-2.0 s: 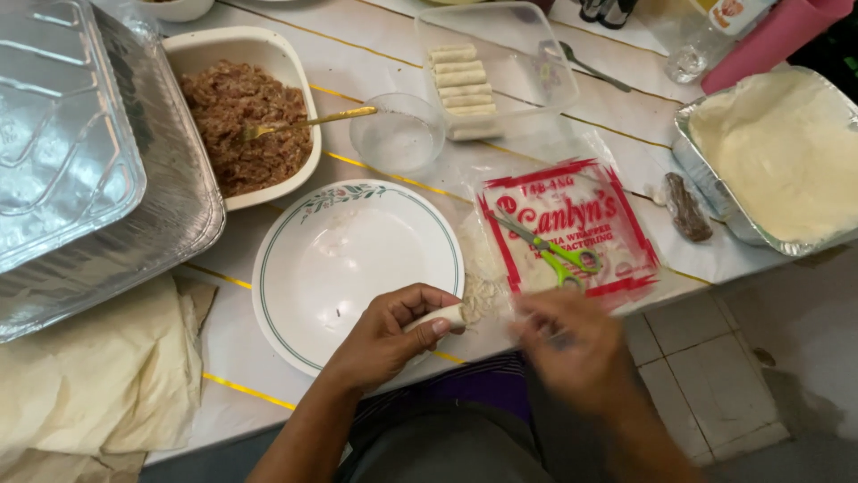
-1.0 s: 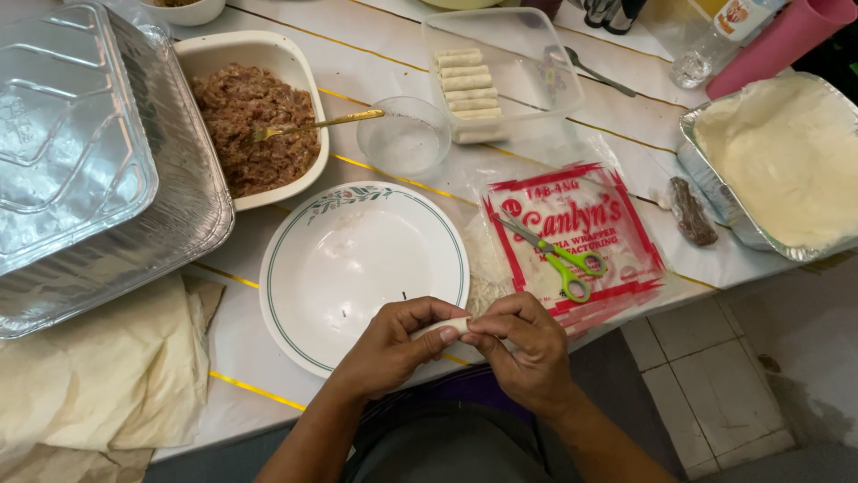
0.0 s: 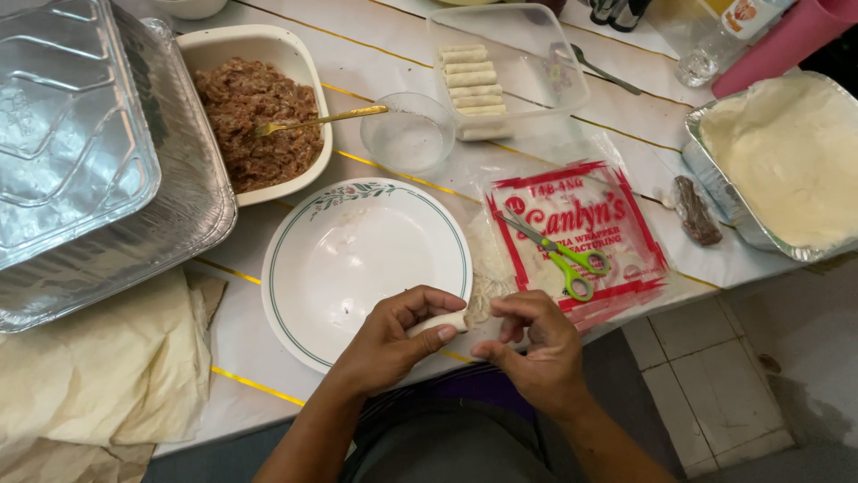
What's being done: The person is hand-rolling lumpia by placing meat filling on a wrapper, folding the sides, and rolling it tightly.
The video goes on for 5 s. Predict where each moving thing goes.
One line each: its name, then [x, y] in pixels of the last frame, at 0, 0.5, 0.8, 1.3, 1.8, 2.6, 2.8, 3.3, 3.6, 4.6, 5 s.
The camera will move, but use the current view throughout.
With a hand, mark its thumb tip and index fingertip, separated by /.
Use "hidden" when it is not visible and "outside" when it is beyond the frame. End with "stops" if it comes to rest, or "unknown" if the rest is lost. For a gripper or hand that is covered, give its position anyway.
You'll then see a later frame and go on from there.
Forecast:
green-handled scissors: [556, 252] [556, 252] [556, 252] [556, 252] [557, 254] [562, 252] [566, 254] [595, 256] [554, 345] [501, 374] [498, 374]
left hand: [453, 331]/[461, 308] [457, 336]/[463, 313] [464, 336]/[471, 314] [468, 337]/[476, 315] [464, 331]/[472, 312] [462, 323]/[467, 302] [459, 321]/[464, 300] [463, 323]/[464, 300] [467, 325]/[470, 303] stops
right hand: [473, 347]/[497, 305] [478, 339]/[489, 300] [497, 329]/[501, 303] [491, 318]/[490, 302] [575, 292]/[576, 269] [585, 280]/[586, 253] [592, 283]/[590, 258] [601, 296]/[617, 269] [538, 392]/[534, 348] [506, 426]/[484, 391] [503, 425]/[482, 395]

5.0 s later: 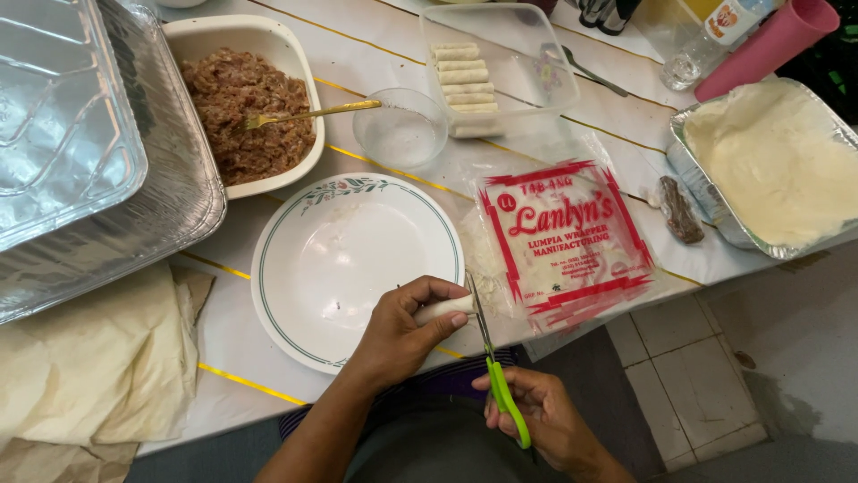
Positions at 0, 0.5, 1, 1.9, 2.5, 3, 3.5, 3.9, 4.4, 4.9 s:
left hand: [464, 316]/[465, 298] [464, 317]/[465, 300] [462, 316]/[465, 299] [461, 315]/[466, 303] [463, 316]/[469, 307] [465, 335]/[463, 304] [465, 323]/[464, 303] stops

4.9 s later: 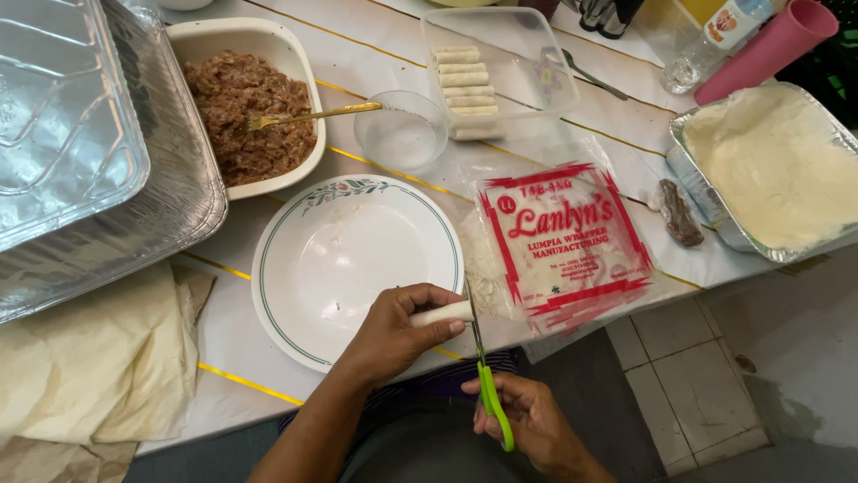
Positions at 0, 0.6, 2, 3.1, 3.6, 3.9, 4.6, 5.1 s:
green-handled scissors: [483, 366] [485, 369] [487, 371] [564, 264] stops
right hand: [482, 419]/[464, 391] [483, 418]/[463, 389] [486, 422]/[470, 393] [585, 300]/[584, 267] [473, 344]/[487, 314] [467, 328]/[471, 313] [471, 325]/[474, 314] [473, 330]/[484, 311]

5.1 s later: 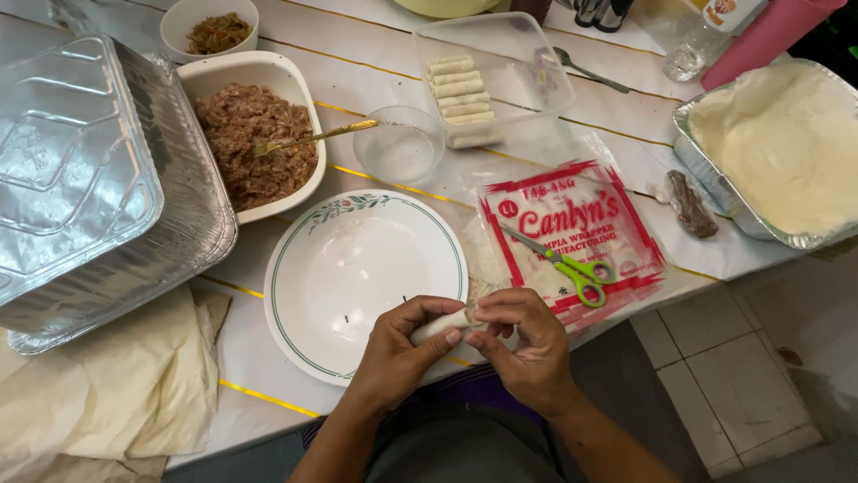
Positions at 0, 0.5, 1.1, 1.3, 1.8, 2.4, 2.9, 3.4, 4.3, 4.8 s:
rolled lumpia: [445, 325] [447, 327] [449, 327] [448, 325] [446, 327] [448, 328] [453, 324] [454, 326] [484, 71] [470, 69]
left hand: [460, 333]/[463, 309] [456, 330]/[464, 315] [461, 331]/[472, 314] [461, 331]/[467, 312] [464, 335]/[467, 310] [466, 337]/[464, 312] [465, 334]/[468, 310] [464, 340]/[458, 308] [480, 81]/[470, 77] [457, 88]/[459, 81]
right hand: [468, 336]/[478, 317] [468, 336]/[472, 326] [474, 333]/[478, 323] [470, 335]/[475, 319] [476, 333]/[477, 320] [473, 332]/[476, 322] [475, 344]/[487, 299] [474, 334]/[473, 305] [493, 312]/[511, 263] [499, 309]/[505, 270]

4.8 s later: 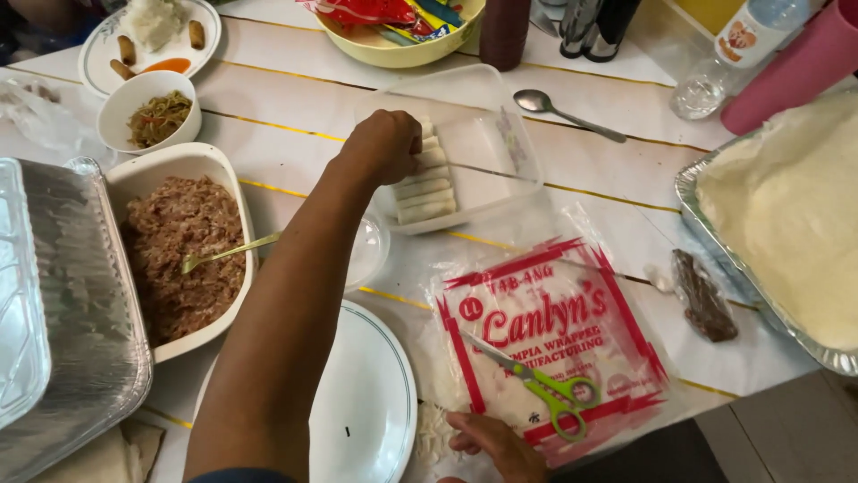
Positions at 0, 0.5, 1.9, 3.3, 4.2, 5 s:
rolled lumpia: [422, 144] [418, 145] [415, 144] [398, 348] [350, 436] [365, 438]
left hand: [409, 167]/[410, 157] [409, 175]/[412, 158] [402, 170]/[405, 160] [395, 359]/[388, 351] [361, 441]/[356, 423] [377, 465]/[367, 439]
right hand: [440, 480]/[452, 418] outside/[458, 413] outside/[460, 413] [417, 440]/[445, 387] outside/[365, 476] outside/[394, 446]

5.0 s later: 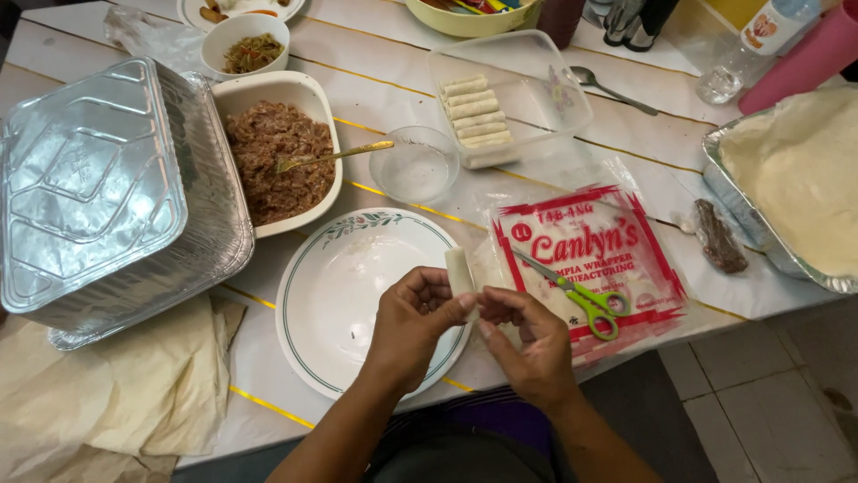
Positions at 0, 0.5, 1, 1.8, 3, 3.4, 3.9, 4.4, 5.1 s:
rolled lumpia: [461, 282] [482, 319] [481, 325] [473, 330] [474, 335] [475, 337] [466, 335] [470, 305] [486, 84]
left hand: [472, 300]/[460, 287] [479, 329]/[476, 315] [475, 334]/[476, 316] [472, 344]/[477, 316] [471, 352]/[481, 318] [475, 352]/[483, 322] [468, 348]/[474, 320] [468, 323]/[475, 294] [482, 94]/[480, 82]
right hand: [482, 325]/[485, 289] [477, 331]/[478, 305] [481, 341]/[481, 306] [481, 342]/[480, 308] [482, 349]/[486, 309] [485, 354]/[493, 313] [503, 363]/[513, 331] [508, 350]/[520, 331] [505, 328]/[522, 301]

